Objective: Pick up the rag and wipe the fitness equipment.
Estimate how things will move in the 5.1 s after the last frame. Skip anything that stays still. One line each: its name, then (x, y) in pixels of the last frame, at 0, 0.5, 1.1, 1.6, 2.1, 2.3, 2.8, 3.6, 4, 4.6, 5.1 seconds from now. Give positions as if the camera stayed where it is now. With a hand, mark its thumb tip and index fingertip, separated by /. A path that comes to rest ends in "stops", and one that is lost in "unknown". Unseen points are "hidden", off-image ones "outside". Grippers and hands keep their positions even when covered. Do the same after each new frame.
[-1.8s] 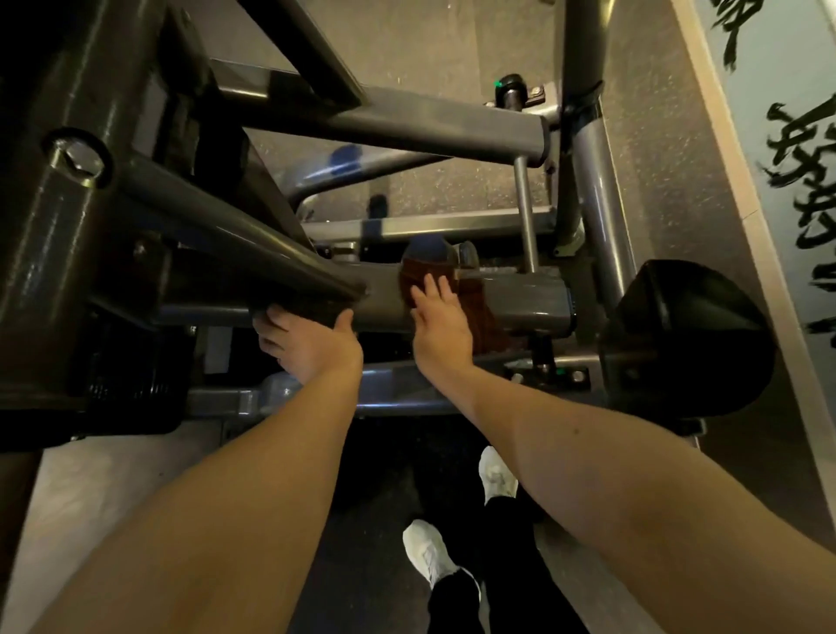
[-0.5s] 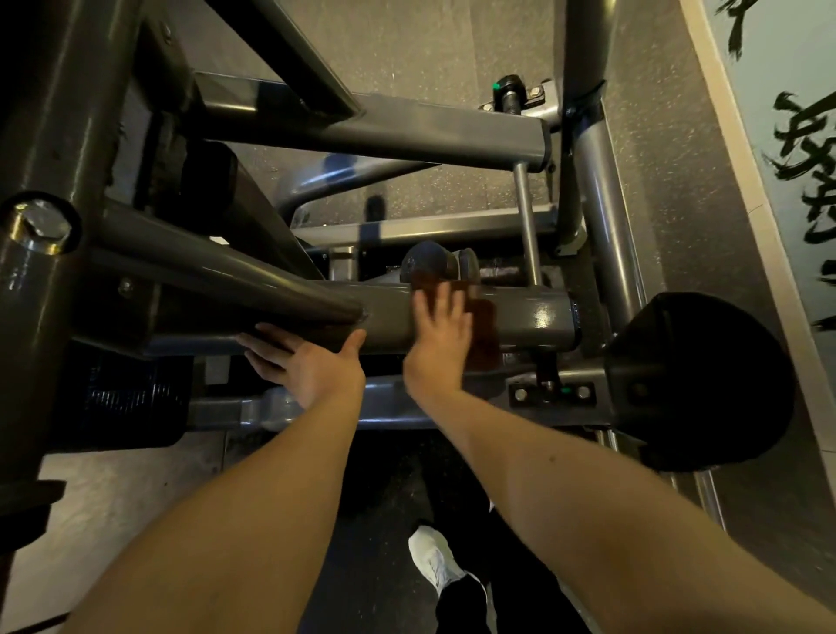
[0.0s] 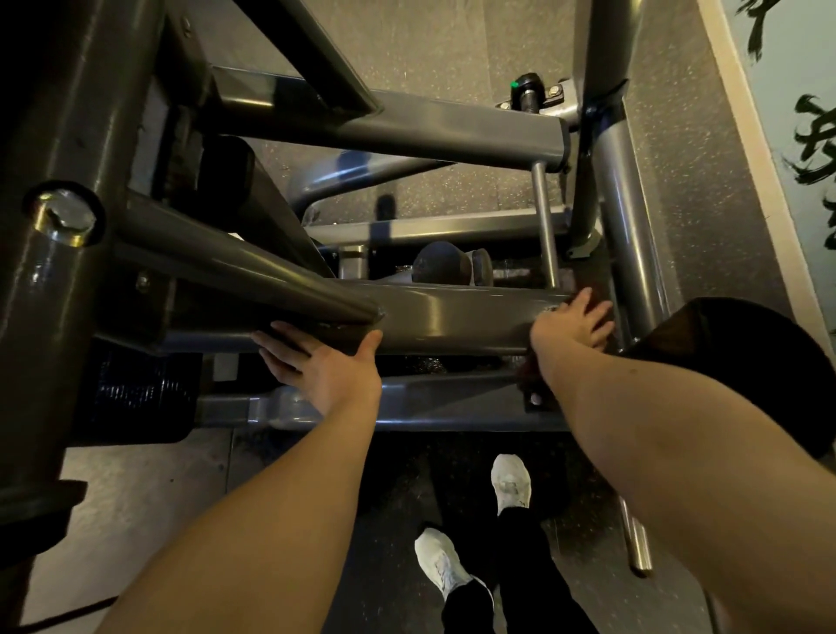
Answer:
dark red rag: (575, 311) (489, 320) (458, 296) (550, 279) (510, 325) (517, 346) (344, 370) (228, 357) (242, 324) (241, 320) (219, 351)
left hand: (378, 328)/(271, 324) (377, 328)/(271, 326) (378, 330)/(273, 325) (380, 333)/(273, 322) (377, 333)/(274, 322) (377, 334)/(275, 321) (313, 358)/(312, 352) (243, 347)/(204, 329) (281, 334)/(252, 315) (277, 323)/(258, 304) (208, 333)/(173, 327)
right hand: (560, 312)/(590, 289) (450, 347)/(477, 310) (400, 274)/(391, 266) (534, 297)/(538, 277) (468, 354)/(505, 316) (479, 357)/(530, 335) (347, 366)/(362, 359) (393, 327)/(381, 301) (397, 335)/(402, 294) stops

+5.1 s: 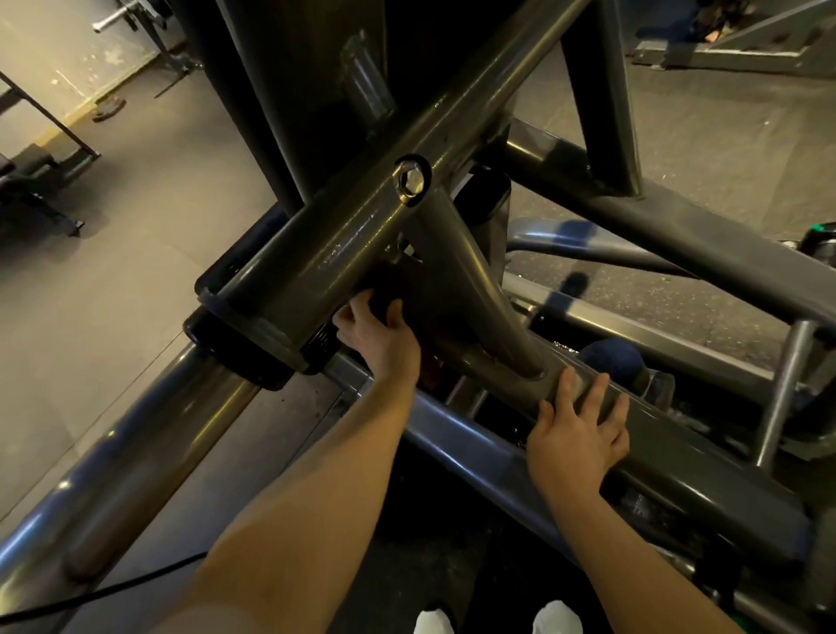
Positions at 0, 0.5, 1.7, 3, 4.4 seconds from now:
dark red rag: (398, 327) (448, 357) (554, 449) (574, 301) (503, 251)
left hand: (400, 309)/(381, 291) (462, 362)/(452, 340) (546, 421)/(542, 389) (506, 295)/(492, 294) (364, 195)/(316, 163)
right hand: (544, 406)/(569, 375) (544, 406)/(571, 373) (556, 401)/(534, 413) (573, 264)/(566, 265) (496, 226)/(490, 186)

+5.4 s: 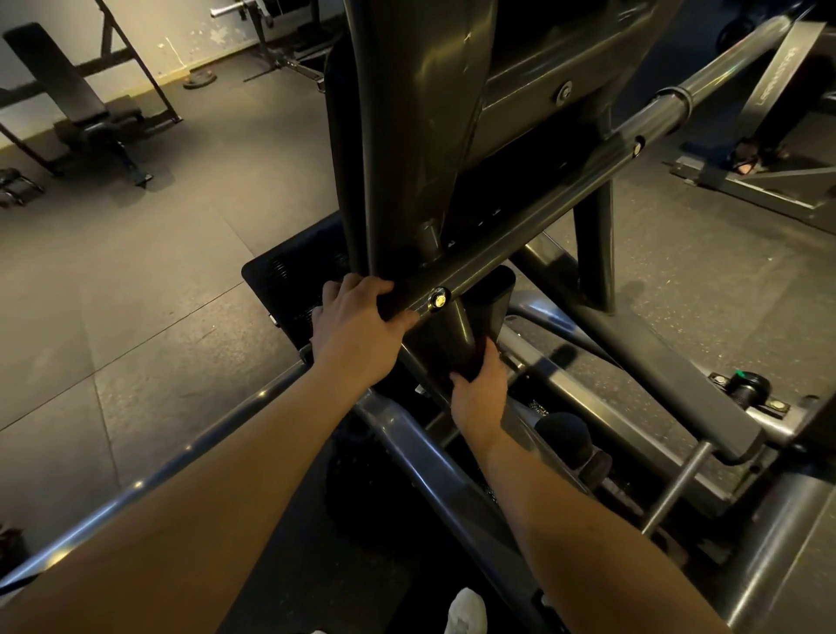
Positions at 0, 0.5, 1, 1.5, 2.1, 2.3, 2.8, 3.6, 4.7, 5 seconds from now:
dark red rag: (473, 359) (457, 322) (468, 258) (344, 329) (350, 324) (414, 266) (472, 234) (468, 252) (296, 543) outside
left hand: (413, 308)/(390, 278) (412, 308)/(390, 278) (369, 326)/(373, 314) (317, 352)/(323, 346) (321, 358)/(319, 336) (316, 356)/(320, 339) (310, 358)/(315, 339) (311, 359)/(318, 335) (281, 479)/(303, 437) outside
right hand: (454, 376)/(482, 339) (435, 335)/(465, 301) (459, 245)/(460, 231) (342, 345)/(337, 305) (343, 340)/(336, 303) (410, 280)/(404, 248) (469, 247)/(471, 218) (458, 279)/(466, 247) (322, 499)/(308, 486) outside/(328, 629)

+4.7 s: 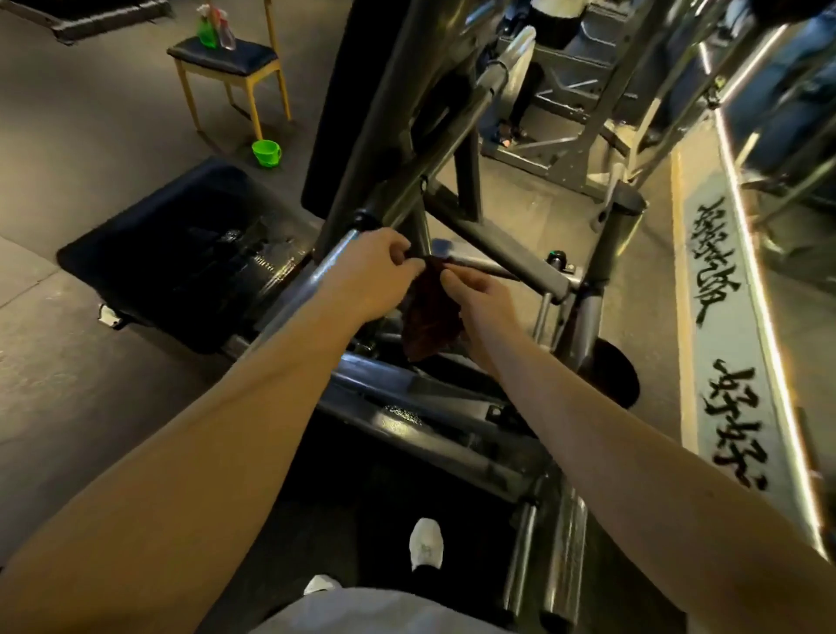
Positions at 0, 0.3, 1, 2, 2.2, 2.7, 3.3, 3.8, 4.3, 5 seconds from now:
dark red rag: (430, 311) (459, 391) outside (132, 484) (182, 419) (190, 416) (109, 458) (51, 556) (256, 357) (302, 311)
left hand: (425, 261)/(414, 248) (470, 369)/(469, 360) outside (57, 597)/(55, 588) (60, 596)/(91, 543) (52, 602)/(72, 561) (59, 597)/(47, 582) (58, 601)/(46, 599) (65, 586)/(78, 549) (92, 553)/(96, 527)
right hand: (442, 276)/(432, 271) (479, 388)/(468, 345) outside/(493, 618) (119, 478)/(138, 479) (164, 418)/(189, 407) (165, 421)/(199, 407) (90, 487)/(99, 480) (38, 562)/(42, 553) (229, 389)/(220, 369) (271, 326)/(312, 301)

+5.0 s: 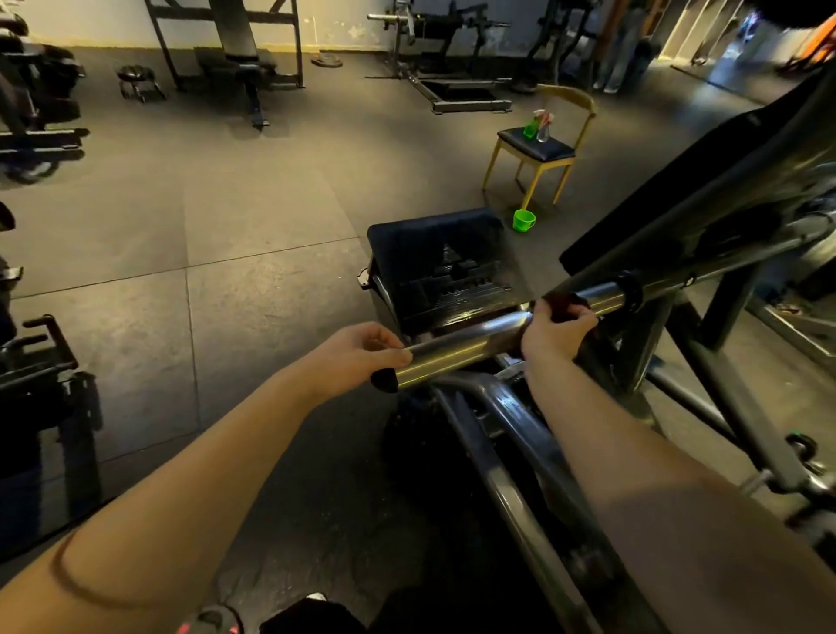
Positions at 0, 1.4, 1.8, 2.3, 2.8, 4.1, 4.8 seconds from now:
dark red rag: (562, 309) (628, 290) (650, 279) (711, 270) (690, 257) (719, 260) (704, 217)
left hand: (405, 356)/(405, 348) (575, 306)/(571, 298) (613, 281)/(608, 283) (641, 289)/(632, 268) (641, 288)/(636, 270) (705, 256)/(736, 233) (687, 143)/(696, 156)
right hand: (537, 306)/(570, 307) (605, 292)/(624, 280) (626, 271)/(642, 265) (685, 266)/(706, 255) (668, 258)/(651, 258) (733, 266)/(725, 248) (716, 220)/(705, 200)

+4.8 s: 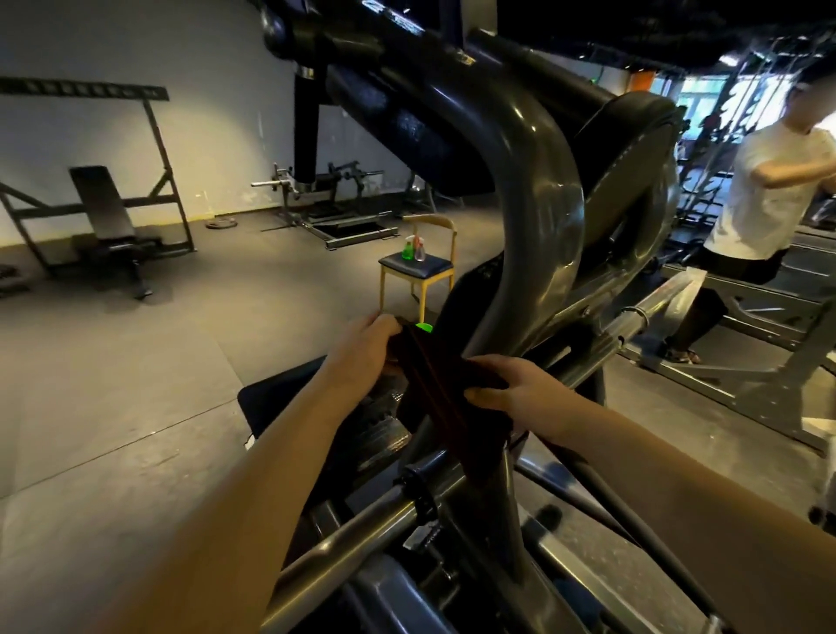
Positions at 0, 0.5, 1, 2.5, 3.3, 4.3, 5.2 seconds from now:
dark red rag: (451, 399) (400, 356) (434, 411) (507, 385) (570, 264) (559, 143) (499, 98)
left hand: (396, 325)/(411, 337) (370, 292)/(382, 299) (422, 347)/(403, 354) (506, 323)/(491, 307) (522, 210)/(508, 205) (462, 98)/(439, 60) (420, 61)/(414, 34)
right hand: (466, 397)/(458, 369) (416, 376)/(413, 362) (450, 341)/(451, 367) (494, 392)/(499, 377) (526, 267)/(550, 249) (519, 184)/(506, 130) (481, 147)/(451, 92)

